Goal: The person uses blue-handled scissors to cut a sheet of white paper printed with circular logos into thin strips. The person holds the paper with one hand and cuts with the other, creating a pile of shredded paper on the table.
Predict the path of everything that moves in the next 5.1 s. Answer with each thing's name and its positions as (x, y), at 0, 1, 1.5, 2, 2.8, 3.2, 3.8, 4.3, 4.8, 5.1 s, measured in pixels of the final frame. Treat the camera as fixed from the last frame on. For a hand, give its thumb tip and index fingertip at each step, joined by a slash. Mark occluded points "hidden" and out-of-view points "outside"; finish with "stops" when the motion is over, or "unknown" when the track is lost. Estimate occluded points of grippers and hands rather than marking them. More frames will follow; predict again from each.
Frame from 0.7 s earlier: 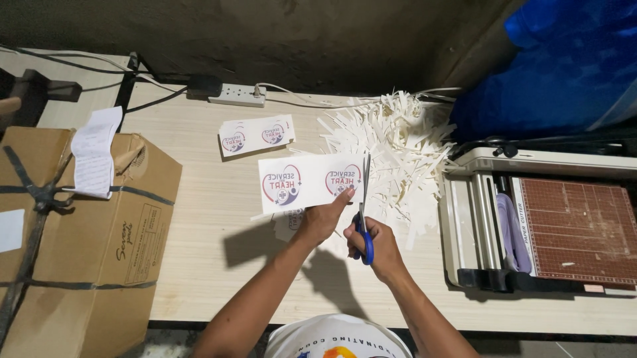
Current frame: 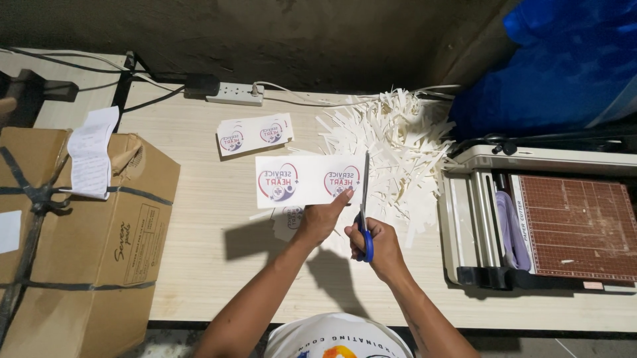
blue-handled scissors: (363, 216) (363, 224) (354, 228) (355, 228) (359, 216) (360, 211) (366, 204) (373, 190) stops
white paper sheet with two logos: (310, 181) (319, 141) (329, 137) (331, 135) (341, 147) (342, 154) (344, 161) (352, 170) stops
left hand: (350, 193)/(347, 193) (335, 181)/(327, 175) (338, 180)/(330, 173) (340, 178)/(331, 175) (347, 189)/(340, 180) (347, 196)/(339, 186) (350, 203)/(342, 193) (353, 213)/(351, 200) stops
right hand: (346, 227)/(353, 236) (344, 241)/(348, 236) (337, 244)/(342, 246) (339, 241)/(345, 249) (341, 228)/(348, 237) (343, 226)/(349, 232) (346, 217)/(353, 228) (354, 203)/(352, 203) stops

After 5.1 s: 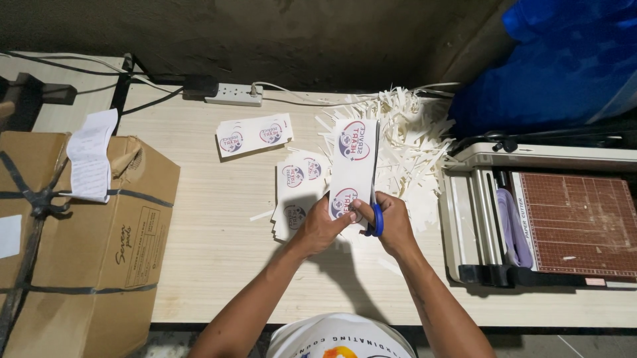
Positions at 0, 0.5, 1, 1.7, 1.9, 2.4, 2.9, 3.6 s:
blue-handled scissors: (374, 189) (372, 188) (371, 213) (365, 218) (365, 222) (365, 223) (365, 228) (367, 229)
white paper sheet with two logos: (352, 171) (345, 173) (327, 202) (252, 145) (251, 135) stops
left hand: (356, 215)/(352, 202) (352, 215)/(349, 201) (315, 193)/(318, 191) (240, 153)/(243, 151) (238, 144)/(237, 143) (252, 157)/(217, 127) (238, 160)/(238, 115) (275, 156)/(280, 112)
right hand: (355, 201)/(355, 206) (354, 200)/(357, 208) (356, 235)/(366, 236) (354, 236)/(373, 239) (356, 237)/(373, 242) (357, 238)/(373, 243) (359, 242)/(374, 244) (365, 249)/(374, 246)

